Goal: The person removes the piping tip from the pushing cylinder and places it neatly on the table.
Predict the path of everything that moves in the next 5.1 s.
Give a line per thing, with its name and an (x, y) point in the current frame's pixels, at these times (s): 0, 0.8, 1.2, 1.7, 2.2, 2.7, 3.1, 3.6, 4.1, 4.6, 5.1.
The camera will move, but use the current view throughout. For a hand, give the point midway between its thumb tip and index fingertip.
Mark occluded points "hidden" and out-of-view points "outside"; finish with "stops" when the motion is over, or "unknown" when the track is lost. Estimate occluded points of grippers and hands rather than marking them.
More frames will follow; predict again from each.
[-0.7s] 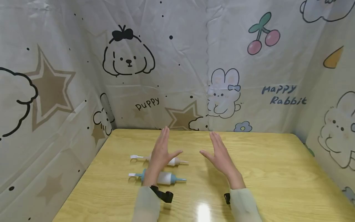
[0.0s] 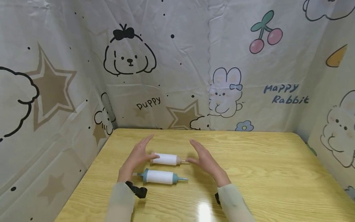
white piping cylinder with pink plunger: (165, 159) (166, 159) (166, 158) (168, 155) (179, 157) (188, 160) (197, 163) (204, 166) (204, 167) (204, 167) (201, 166)
pink screw ring: (179, 160) (179, 161) (180, 160) (183, 156) (196, 158) (205, 162) (215, 165) (221, 167) stops
thin pink piping tip: (185, 162) (185, 162) (186, 161) (190, 157) (202, 159) (212, 163) (222, 166) (231, 168) stops
left hand: (158, 144) (155, 157) (155, 156) (158, 153) (167, 155) (176, 159) (183, 161) (190, 164) stops
right hand: (188, 149) (186, 162) (187, 160) (190, 157) (202, 159) (213, 163) (222, 166) (226, 165) (218, 167) stops

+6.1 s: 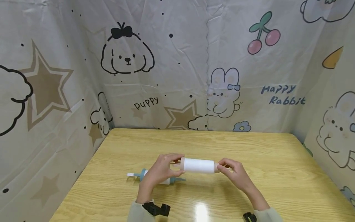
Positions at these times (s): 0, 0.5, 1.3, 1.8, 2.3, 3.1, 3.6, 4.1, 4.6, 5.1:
white piping cylinder with pink plunger: (199, 165) (198, 165) (199, 165) (198, 165) (199, 164) (198, 163) (197, 163) (196, 163) (193, 164) (191, 167)

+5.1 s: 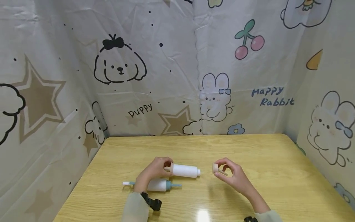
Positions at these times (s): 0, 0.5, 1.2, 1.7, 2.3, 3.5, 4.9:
pink screw ring: (215, 168) (214, 169) (214, 168) (213, 167) (204, 169) (199, 169) (200, 171)
thin pink piping tip: (222, 172) (221, 173) (222, 172) (220, 172) (210, 173) (206, 172) (207, 170)
left hand: (174, 167) (172, 169) (172, 164) (181, 158) (198, 169) stops
right hand: (213, 166) (212, 167) (213, 167) (212, 166) (202, 170) (208, 173) (207, 167)

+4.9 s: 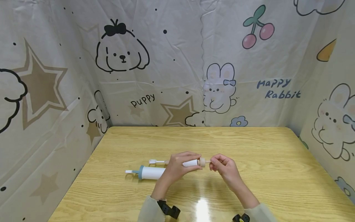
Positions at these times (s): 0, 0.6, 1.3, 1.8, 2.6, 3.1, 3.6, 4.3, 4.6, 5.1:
pink screw ring: (202, 162) (203, 161) (206, 162) (207, 161) (219, 158) (231, 158) (243, 157) (255, 157) (253, 157) (246, 159)
thin pink piping tip: (209, 162) (209, 160) (202, 161) (200, 159) (200, 155) (209, 155) (216, 156) (222, 157) stops
left hand: (200, 161) (200, 160) (200, 160) (198, 158) (197, 155) (205, 154) (213, 155) (219, 156) stops
right hand: (210, 159) (207, 157) (205, 160) (207, 158) (218, 156) (230, 156) (241, 156) (253, 155) (251, 155) (244, 156)

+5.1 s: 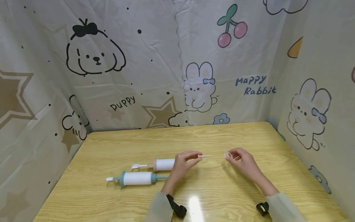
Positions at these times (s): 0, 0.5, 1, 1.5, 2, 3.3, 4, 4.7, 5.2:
pink screw ring: (228, 156) (227, 162) (227, 165) (227, 165) (227, 165) (227, 165) stops
thin pink piping tip: (204, 156) (205, 157) (207, 160) (210, 164) (209, 165) (208, 165) stops
left hand: (201, 155) (202, 156) (204, 159) (209, 163) (207, 164) (205, 164) (202, 158) (169, 160) (139, 166)
right hand: (225, 154) (224, 159) (223, 163) (223, 163) (223, 164) (223, 163) (217, 156) (187, 158) (163, 168)

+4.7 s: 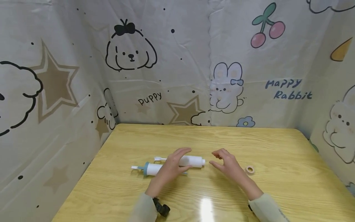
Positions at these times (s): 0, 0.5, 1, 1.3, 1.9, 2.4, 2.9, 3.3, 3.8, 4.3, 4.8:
white piping cylinder with blue ends: (158, 170) (158, 170) (158, 170) (159, 171) (161, 166) (172, 166) (188, 168) (199, 168) (208, 169) stops
left hand: (192, 156) (163, 159) (149, 164) (148, 168) (149, 165) (159, 164) (173, 165) (184, 165) (192, 166) stops
right hand: (209, 157) (186, 164) (175, 172) (174, 173) (176, 166) (187, 166) (203, 168) (215, 169) (223, 170) (223, 166) (222, 169)

